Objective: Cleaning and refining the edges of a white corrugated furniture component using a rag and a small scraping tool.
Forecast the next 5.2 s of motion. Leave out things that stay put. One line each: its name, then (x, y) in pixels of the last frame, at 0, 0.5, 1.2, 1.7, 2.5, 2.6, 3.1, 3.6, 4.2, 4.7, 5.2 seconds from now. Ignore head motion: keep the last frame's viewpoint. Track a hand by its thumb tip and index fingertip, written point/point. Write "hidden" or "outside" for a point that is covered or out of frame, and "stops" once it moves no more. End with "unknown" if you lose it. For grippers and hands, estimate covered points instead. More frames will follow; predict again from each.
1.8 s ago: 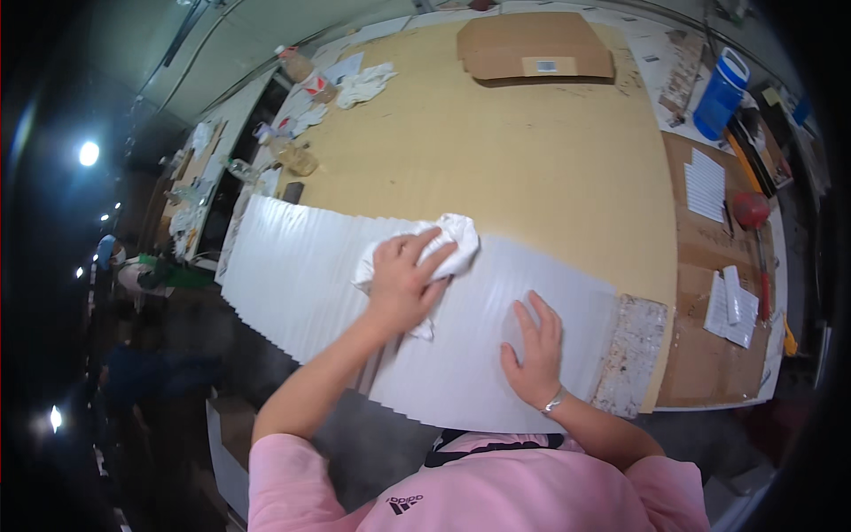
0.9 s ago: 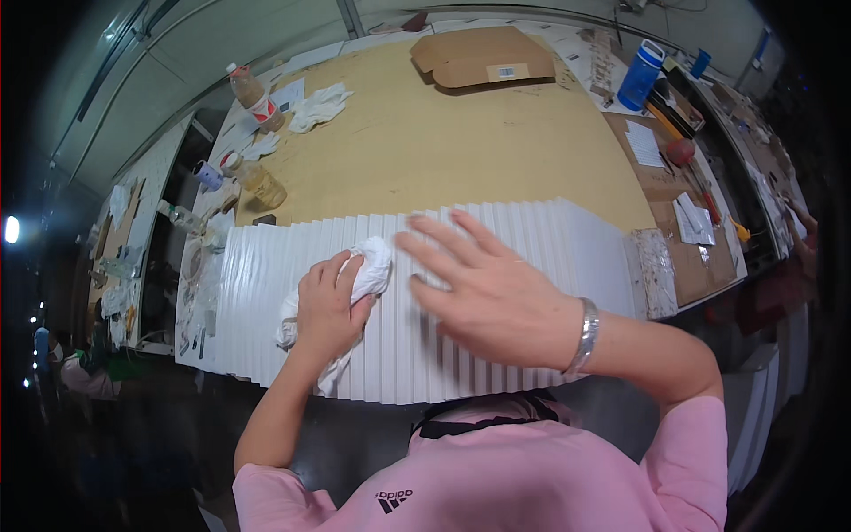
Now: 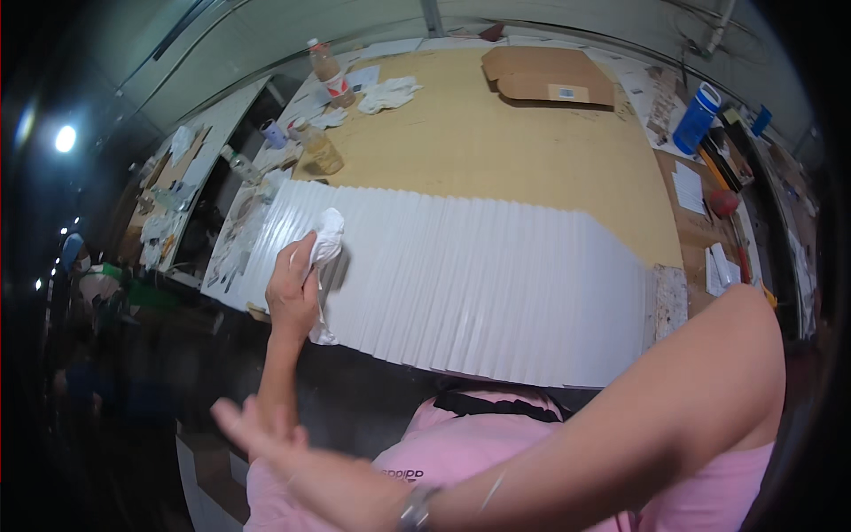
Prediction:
white rag: (326, 253) (297, 262) (329, 182) stops
fanned stack of white panels: (452, 283) (452, 283) (452, 283) (439, 303) (478, 301) (470, 309) (520, 304) (559, 303) (530, 299) (570, 277) (588, 281)
left hand: (323, 271)/(324, 235) (281, 279)/(295, 253) (289, 177)/(289, 163) (263, 238)/(288, 239) (310, 244)/(333, 246) (320, 247)/(343, 249) (387, 250)/(414, 257) (458, 261)/(462, 268) (444, 253)/(454, 252) (474, 235)/(479, 218) (483, 230)/(494, 209)
right hand: (396, 398)/(375, 359) (572, 315)/(585, 266) (573, 322)/(594, 280) (604, 316)/(625, 293) (623, 305)/(634, 291) (629, 303)/(638, 291) (664, 283)/(646, 277) (679, 321)/(662, 307) (685, 273)/(670, 261) (722, 294)/(711, 273) (731, 325)/(721, 301)

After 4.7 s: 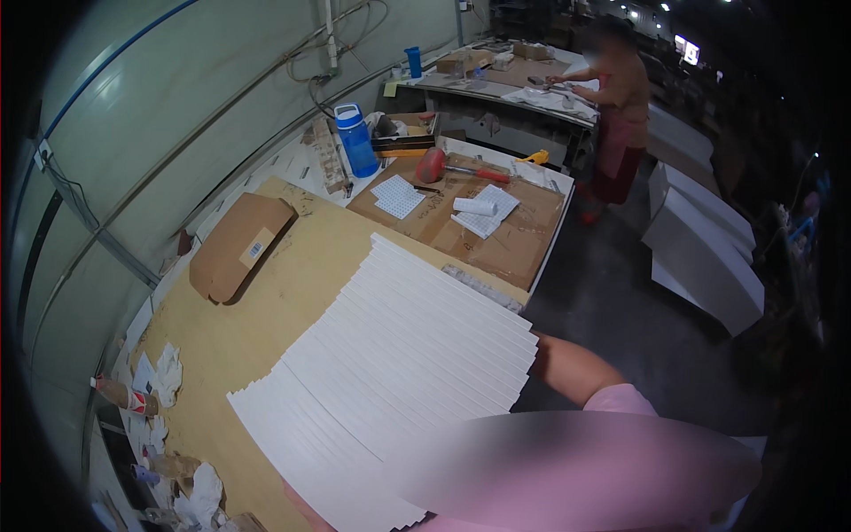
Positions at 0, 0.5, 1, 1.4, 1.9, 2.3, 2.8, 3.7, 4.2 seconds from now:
fanned stack of white panels: (386, 372) (399, 360) (409, 354) (424, 355) (427, 360) (429, 358) (427, 361) (423, 378) (422, 376)
left hand: (293, 450)/(285, 431) (288, 452)/(281, 423) (287, 439)/(264, 409) (323, 440)/(305, 407) (329, 442)/(313, 413) (326, 445)/(311, 418) (330, 451)/(314, 425) (311, 472)/(283, 450) (262, 389)/(262, 384)
right hand: (472, 262)/(451, 255) (509, 260)/(484, 254) (509, 257)/(483, 257) (530, 252)/(506, 254) (524, 250)/(499, 254) (530, 247)/(506, 251) (529, 246)/(504, 252) (581, 239)/(556, 251) (571, 238)/(551, 243)

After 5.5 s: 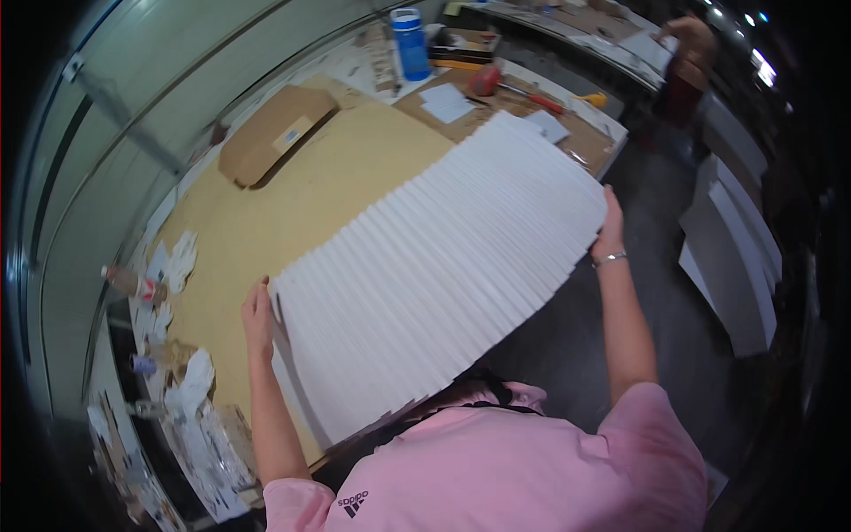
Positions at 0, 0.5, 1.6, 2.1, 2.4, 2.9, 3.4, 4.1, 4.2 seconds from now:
fanned stack of white panels: (432, 279) (429, 288) (435, 289) (434, 291) (442, 283) (440, 279) (437, 280) (374, 311) (374, 311)
tape-wrapped brick: (231, 439) (243, 436) (273, 401) (256, 402) (253, 399) (274, 396) stops
left hand: (265, 286)/(270, 283) (229, 439)/(223, 445) (279, 400)/(264, 412) (278, 377)/(250, 363) (299, 323)/(280, 298) (257, 386)/(245, 372) (274, 418)/(263, 406) (261, 443)/(253, 437) (254, 449)/(248, 445)
right hand: (608, 187)/(590, 187) (632, 176)/(613, 176) (637, 179)/(616, 178) (662, 189)/(649, 192) (647, 202)/(639, 205) (629, 256)/(617, 258) (624, 199)/(604, 196) (587, 281)/(579, 287) (574, 296)/(567, 305)

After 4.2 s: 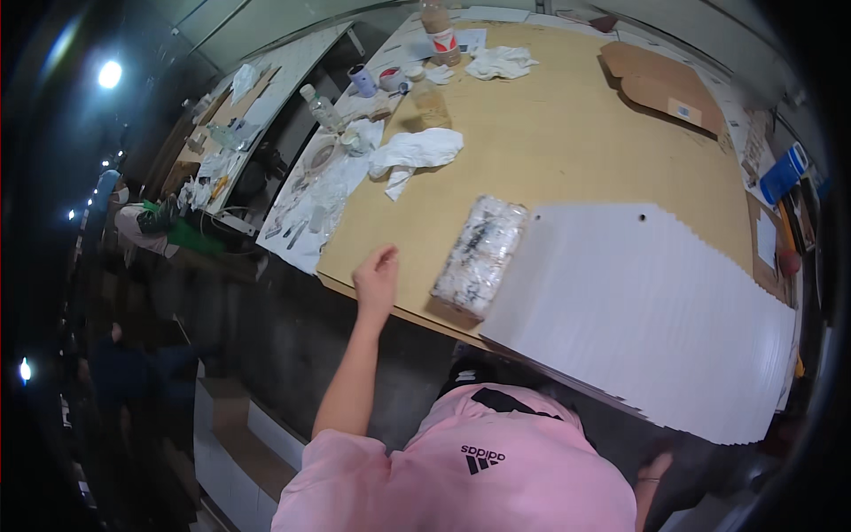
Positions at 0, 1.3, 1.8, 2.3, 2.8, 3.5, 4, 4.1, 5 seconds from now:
small gray-white block: hidden (411, 266) (371, 253) (351, 243) (355, 237) (356, 224) (361, 169) (359, 158) (364, 147)
small black scraper blade with white-coated tip: (293, 239) (293, 239) (293, 239) (294, 228) (303, 184) (338, 137) (346, 141) (345, 142) (333, 147)
left hand: (395, 259)/(392, 250) (380, 273)/(391, 279) (295, 243)/(294, 240) (288, 237)/(288, 237) (299, 200)/(301, 198) (341, 139)/(341, 136) (345, 143)/(346, 144) (341, 146)/(342, 147) (339, 162)/(340, 162)
right hand: (670, 438)/(661, 437) (413, 276)/(410, 262) (375, 256)/(371, 245) (355, 246)/(351, 241) (357, 240)/(356, 235) (360, 224)/(359, 222) (366, 170)/(362, 174) (365, 159)/(361, 163) (370, 142)/(363, 147)

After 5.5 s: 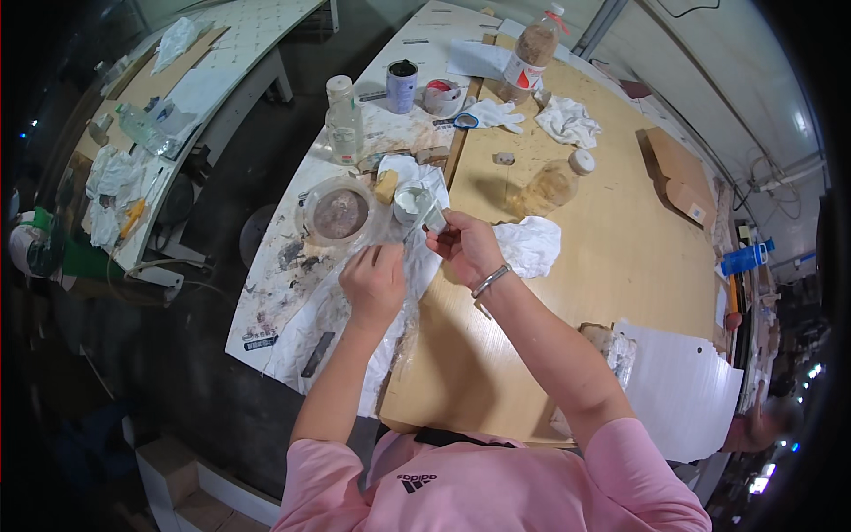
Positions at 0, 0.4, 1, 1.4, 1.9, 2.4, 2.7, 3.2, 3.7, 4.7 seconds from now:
small gray-white block: (433, 219) (434, 227) (441, 225) (447, 223) (476, 271) (489, 342) (497, 359) (487, 377) (535, 404) (718, 402)
small black scraper blade with white-coated tip: (411, 230) (408, 233) (411, 221) (424, 225) (375, 234) (337, 288) (333, 297) stops
left hand: (391, 251)/(395, 249) (395, 246)/(394, 246) (396, 232)/(397, 234) (409, 237)/(408, 239) (356, 246)/(360, 246) (315, 288)/(313, 287) (279, 287)/(273, 275) (450, 383)/(458, 366) (529, 406)/(541, 388) (718, 407)/(719, 394)
right hand: (447, 214)/(437, 217) (446, 220)/(436, 224) (453, 220)/(442, 226) (458, 216)/(446, 222) (496, 271)/(477, 275) (509, 340)/(488, 341) (517, 359)/(498, 358) (508, 382)/(484, 376) (553, 412)/(537, 408) (692, 472)/(692, 467)

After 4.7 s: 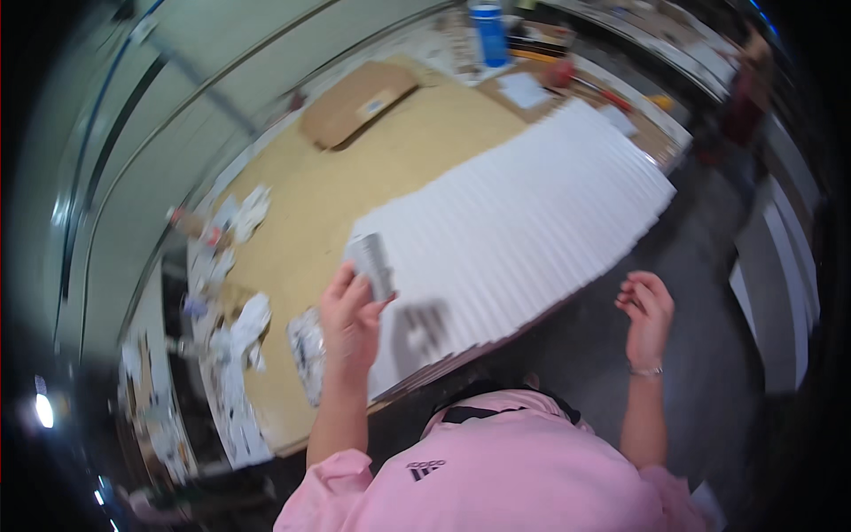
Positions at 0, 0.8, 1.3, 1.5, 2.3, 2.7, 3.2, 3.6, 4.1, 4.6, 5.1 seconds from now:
white rag: (247, 327) (244, 336) (232, 316) (272, 245) (544, 199) (663, 262) (640, 276) (641, 289) (641, 297) (641, 302) (638, 321)
small gray-white block: (372, 267) (260, 445) (240, 406) (229, 369) (476, 125) (590, 126) (630, 160) (617, 141) (542, 97) (539, 98) (670, 196)
left hand: (361, 279)/(364, 260) (255, 454)/(253, 439) (233, 413)/(236, 400) (222, 375)/(227, 360) (468, 123)/(472, 111) (589, 135)/(578, 123) (625, 172)/(627, 151) (611, 149)/(613, 131) (541, 101)/(532, 90) (531, 105)/(529, 92) (660, 213)/(660, 194)
right hand: (638, 283)/(632, 277) (254, 344)/(247, 335) (217, 296)/(218, 294) (265, 187)/(245, 184) (583, 222)/(574, 196) (677, 264)/(680, 260) (635, 261)/(640, 258) (644, 278)/(635, 269) (644, 289)/(639, 283) (641, 291)/(635, 285) (627, 293)/(624, 291)

